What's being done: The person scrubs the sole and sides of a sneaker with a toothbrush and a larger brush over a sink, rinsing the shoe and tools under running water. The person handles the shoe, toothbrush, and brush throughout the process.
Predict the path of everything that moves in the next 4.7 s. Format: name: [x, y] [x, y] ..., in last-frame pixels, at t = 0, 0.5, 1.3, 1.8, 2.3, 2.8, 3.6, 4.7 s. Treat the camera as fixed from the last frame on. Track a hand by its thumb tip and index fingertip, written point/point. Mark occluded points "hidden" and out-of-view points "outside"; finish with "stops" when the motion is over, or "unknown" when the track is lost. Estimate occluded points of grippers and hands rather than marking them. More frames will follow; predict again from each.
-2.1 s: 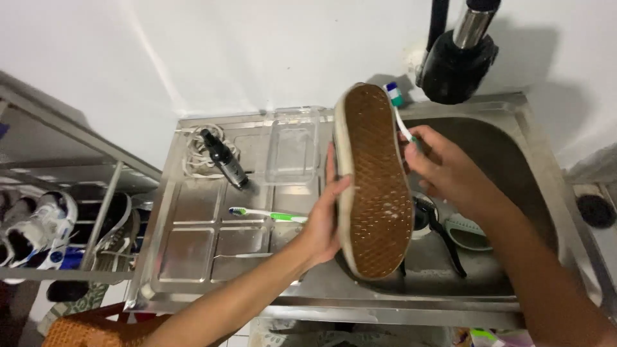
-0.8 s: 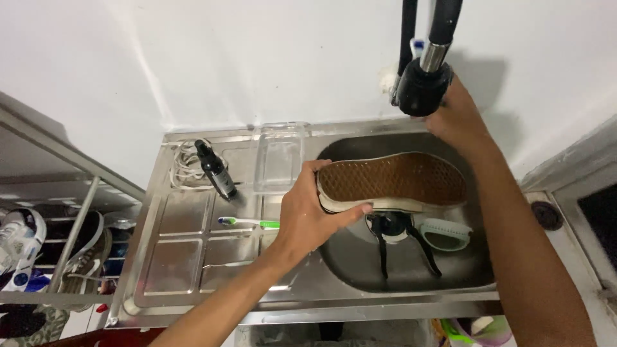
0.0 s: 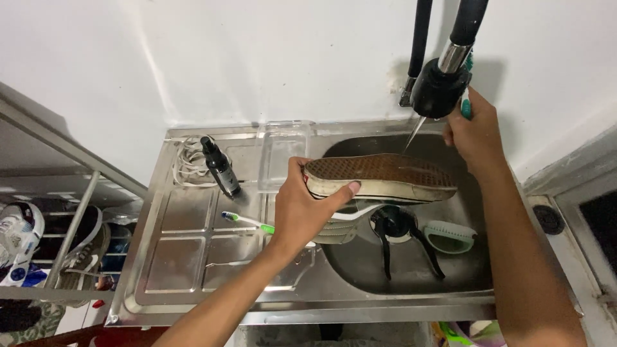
olive high-top sneaker with brown sole: [379, 185] [408, 191] [399, 246] [394, 252] [403, 249] [400, 222] [394, 216] [391, 210]
white toothbrush with teal grip: [467, 96] [438, 36] [364, 160] [315, 154] [374, 157] [380, 188] [375, 193] [398, 197]
left hand: [361, 190]/[315, 167] [379, 212]/[345, 169] [356, 261]/[352, 209] [350, 268]/[355, 208] [354, 265]/[356, 208] [361, 253]/[356, 192] [366, 242]/[356, 191] [366, 236]/[350, 187]
right hand: [444, 92]/[439, 104] [446, 89]/[459, 94] [373, 167]/[385, 162] [323, 148]/[325, 156] [388, 142]/[403, 158] [384, 155]/[400, 170] [376, 160]/[393, 179] [402, 171]/[407, 179]

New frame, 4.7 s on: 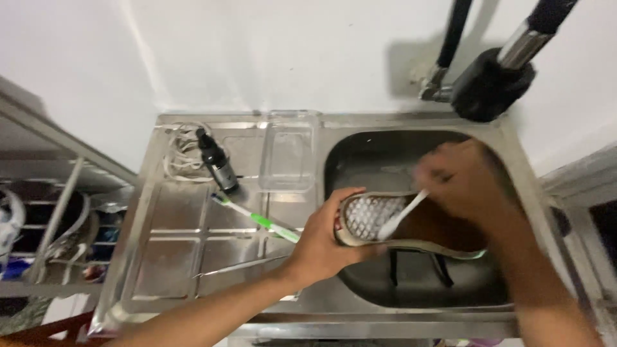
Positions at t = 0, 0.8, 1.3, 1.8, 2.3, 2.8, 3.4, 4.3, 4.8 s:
white toothbrush with teal grip: [415, 203] [416, 190] [424, 180] [406, 189] [396, 194] [390, 200] [413, 188] stops
right hand: [420, 175]/[425, 184] [430, 162]/[442, 175] [444, 151]/[449, 168] [424, 157]/[430, 175] [411, 166]/[422, 185] [403, 170]/[416, 186] [424, 159]/[438, 172] [421, 160]/[438, 177] [422, 170]/[435, 176]

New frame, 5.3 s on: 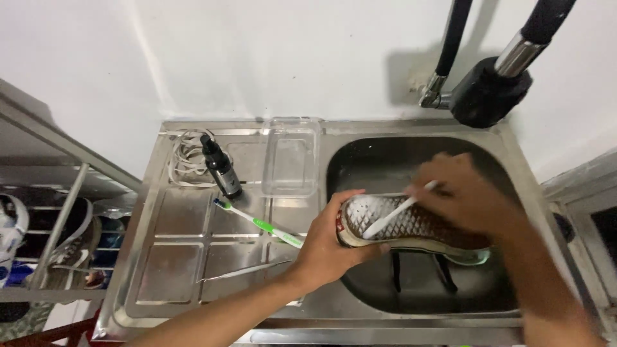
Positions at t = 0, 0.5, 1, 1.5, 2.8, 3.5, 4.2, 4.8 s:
white toothbrush with teal grip: [401, 207] [408, 208] [425, 198] [407, 205] [407, 201] [418, 205] [406, 194] [396, 196]
right hand: [411, 193]/[415, 199] [416, 194]/[418, 200] [434, 185]/[452, 195] [419, 192]/[429, 201] [418, 186]/[426, 194] [424, 191]/[429, 197] [416, 180]/[429, 192] [402, 185]/[411, 192]

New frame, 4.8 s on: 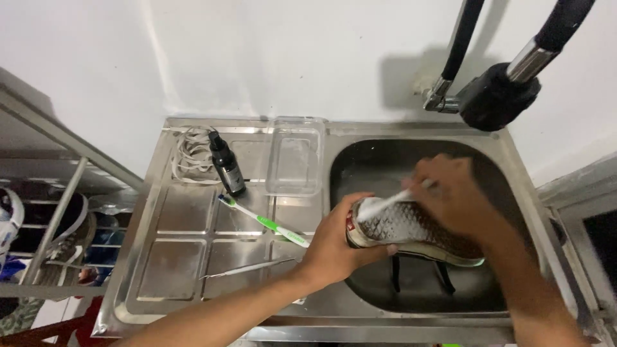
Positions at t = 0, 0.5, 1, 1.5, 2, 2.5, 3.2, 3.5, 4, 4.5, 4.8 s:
white toothbrush with teal grip: [399, 197] [411, 191] [416, 200] [412, 209] [408, 200] [408, 188] [397, 206] [406, 207] [408, 208] [427, 193] [429, 194]
right hand: [406, 186]/[414, 193] [425, 177]/[435, 187] [428, 185]/[435, 196] [418, 195]/[425, 204] [417, 187]/[419, 195] [423, 174]/[434, 186] [407, 193]/[415, 201] [415, 191]/[426, 200] [416, 191]/[426, 202] [436, 176]/[448, 187] [437, 176]/[450, 188]

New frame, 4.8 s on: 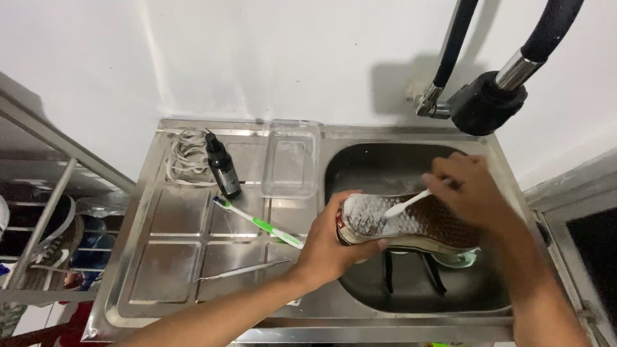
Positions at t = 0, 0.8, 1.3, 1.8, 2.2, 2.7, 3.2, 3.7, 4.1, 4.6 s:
olive high-top sneaker with brown sole: [410, 222] [398, 201] [394, 198] [388, 206] [394, 214] [400, 224] [408, 231] [410, 228] [411, 235] [414, 236]
white toothbrush with teal grip: [420, 196] [421, 193] [420, 191] [389, 201] [392, 193] [389, 207] [398, 190] [405, 204] [409, 190] [406, 195]
left hand: [386, 244]/[364, 198] [378, 231]/[346, 190] [377, 227]/[344, 190] [382, 231]/[346, 189] [385, 240]/[357, 196] [389, 249]/[367, 199] [392, 254]/[371, 204] [391, 251]/[371, 201] [393, 258]/[374, 206] [394, 261]/[376, 207]
right hand: [428, 178]/[441, 190] [437, 173]/[451, 184] [436, 171]/[446, 185] [400, 181]/[414, 189] [409, 175]/[420, 182] [401, 183]/[414, 196] [415, 168]/[429, 182] [415, 181]/[427, 190] [420, 168]/[435, 179] [415, 171]/[426, 179]

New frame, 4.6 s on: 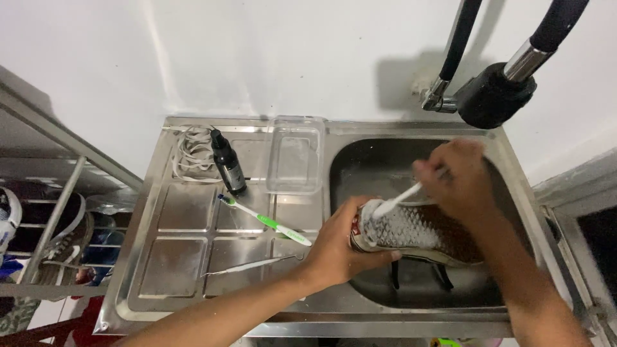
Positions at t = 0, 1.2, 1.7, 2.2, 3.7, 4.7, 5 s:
olive high-top sneaker with brown sole: [417, 232] [418, 226] [436, 239] [442, 212] [422, 168] [428, 241] [438, 234]
white toothbrush with teal grip: [410, 192] [431, 186] [480, 104] [525, 132] [450, 158] [482, 162] [462, 140]
left hand: [397, 257]/[379, 203] [395, 250]/[375, 200] [440, 249]/[423, 190] [470, 200]/[435, 139] [427, 171]/[384, 129] [420, 214]/[386, 223] [406, 221]/[402, 233]
right hand: [419, 167]/[430, 175] [437, 164]/[449, 177] [475, 85]/[464, 100] [558, 123]/[482, 135] [448, 157]/[443, 160] [465, 156]/[468, 163] [444, 136]/[447, 137]

